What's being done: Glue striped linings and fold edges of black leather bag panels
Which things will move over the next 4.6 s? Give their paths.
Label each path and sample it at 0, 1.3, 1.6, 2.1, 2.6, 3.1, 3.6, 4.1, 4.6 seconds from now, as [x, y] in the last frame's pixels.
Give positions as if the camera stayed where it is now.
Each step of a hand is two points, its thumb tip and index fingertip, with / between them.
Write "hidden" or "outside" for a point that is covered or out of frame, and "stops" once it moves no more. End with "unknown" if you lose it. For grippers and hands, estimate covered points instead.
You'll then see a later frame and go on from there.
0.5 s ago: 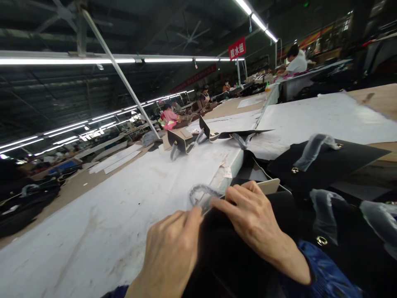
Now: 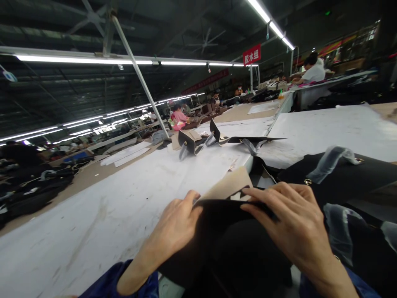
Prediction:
black leather bag panel with wrapped handles: [226, 244] [245, 232] [242, 240] [248, 243] [261, 247] [262, 251] [255, 253] [219, 254] [215, 224]
left hand: [197, 206]/[200, 201] [209, 214]/[221, 210] [218, 215]/[215, 232] [220, 217]/[227, 229] [229, 226]/[231, 242] [229, 229]/[231, 243] [227, 222]/[221, 237] [204, 214]/[206, 221] [168, 172]/[193, 171]
right hand: [244, 201]/[243, 193] [262, 183]/[268, 191] [256, 195]/[266, 203] [255, 196]/[263, 200] [265, 197]/[277, 208] [260, 199]/[266, 189] [280, 193]/[281, 220] unknown

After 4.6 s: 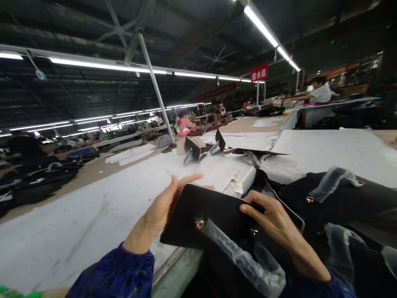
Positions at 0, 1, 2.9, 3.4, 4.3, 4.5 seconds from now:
black leather bag panel with wrapped handles: [220, 228] [221, 240] hidden hidden hidden hidden
black handle flap with beige striped lining: [195, 148] [195, 148] [179, 148] [160, 176] [150, 180] [150, 180]
left hand: [182, 175]/[203, 176] [200, 188]/[192, 204] [196, 199]/[200, 204] stops
right hand: [239, 202]/[247, 212] [224, 219]/[228, 212] [188, 154]/[190, 152] [180, 160]/[181, 160] [212, 150]/[213, 146] [232, 146]/[236, 141]

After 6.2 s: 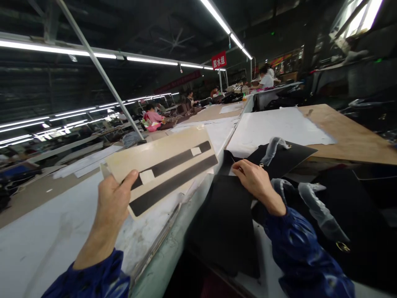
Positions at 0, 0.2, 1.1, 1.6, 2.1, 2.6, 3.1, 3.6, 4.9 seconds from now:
black handle flap with beige striped lining: [163, 172] [148, 174] [138, 180] [147, 180] [199, 189] [199, 191] [197, 188] [202, 190] [204, 191]
black leather bag body panel: [226, 223] [226, 223] [226, 223] [217, 217] [217, 233] [220, 233] [216, 235] [221, 235] [225, 237]
left hand: [142, 171]/[138, 168] [130, 169]/[127, 165] [135, 173]/[137, 170] [143, 173]/[145, 166] [188, 190]/[190, 198] [198, 200]/[207, 196] [193, 196]/[198, 200] [197, 205]/[207, 186] [200, 210]/[207, 186]
right hand: [233, 173]/[230, 172] [236, 194]/[229, 188] [230, 270]/[197, 235] [208, 221]/[205, 227] [214, 195]/[205, 194] [213, 195]/[206, 193] [214, 197]/[199, 196] [217, 197]/[206, 195] [219, 196]/[206, 193]

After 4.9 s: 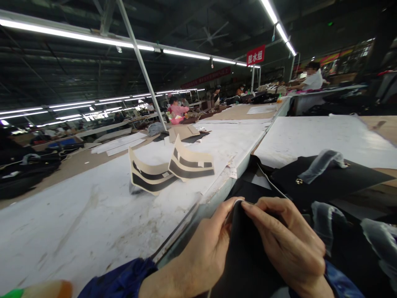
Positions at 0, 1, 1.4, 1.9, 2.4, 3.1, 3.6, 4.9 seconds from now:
black handle flap with beige striped lining: [240, 201] [234, 206] [235, 204] [236, 201] [237, 201] [244, 206] [243, 207] [245, 175]
black leather bag body panel: [248, 257] [241, 262] [234, 271] [236, 243] [235, 246] [245, 256] [242, 252] [228, 235]
left hand: [231, 222]/[242, 194] [231, 211]/[244, 213] [236, 221]/[234, 216] [215, 198]/[220, 198] [214, 204]/[222, 199] [218, 222]/[235, 205] [216, 214]/[231, 208] [199, 203]/[210, 199]
right hand: [256, 211]/[244, 204] [255, 215]/[238, 208] [245, 219]/[227, 214] [254, 208]/[254, 203] [255, 204]/[255, 206] [256, 203]/[246, 195] [258, 201]/[248, 200] [276, 177]/[276, 181]

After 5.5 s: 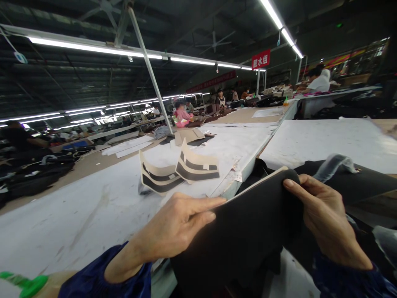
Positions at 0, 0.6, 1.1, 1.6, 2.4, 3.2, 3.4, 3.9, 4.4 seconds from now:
black handle flap with beige striped lining: [254, 184] [261, 186] [258, 190] [260, 191] [251, 197] [252, 202] [256, 206] [255, 207] [253, 213]
black leather bag body panel: [242, 240] [260, 236] [258, 238] [263, 238] [259, 251] [260, 251] [263, 255] stops
left hand: [212, 211]/[228, 201] [235, 215]/[234, 195] [235, 215]/[241, 209] [233, 213]/[236, 218] [240, 223]/[239, 232] [236, 220]/[234, 234] [236, 225]/[240, 236] [239, 228]/[240, 243] [237, 226]/[234, 239]
right hand: [281, 178]/[291, 187] [287, 188]/[295, 194] [280, 186]/[289, 197] [280, 192]/[286, 201] [261, 197]/[269, 209] [261, 205]/[271, 214] [268, 206]/[275, 219] [266, 205]/[274, 220] [259, 208]/[262, 212]

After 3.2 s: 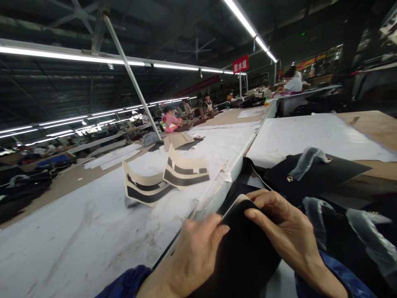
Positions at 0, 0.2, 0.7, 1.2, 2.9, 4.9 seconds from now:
black handle flap with beige striped lining: [236, 203] [239, 206] [239, 208] [237, 214] [201, 230] hidden
black leather bag body panel: [245, 252] [248, 256] [249, 256] [250, 258] [225, 260] hidden
left hand: [222, 223]/[222, 238] [222, 229]/[227, 239] [225, 231]/[227, 246] [224, 229]/[222, 243] [180, 181]/[204, 185] [178, 182]/[174, 194]
right hand: [243, 205]/[253, 213] [249, 206]/[257, 217] [247, 205]/[257, 218] [242, 208]/[246, 211] [228, 205]/[236, 215] [385, 169]/[325, 153]

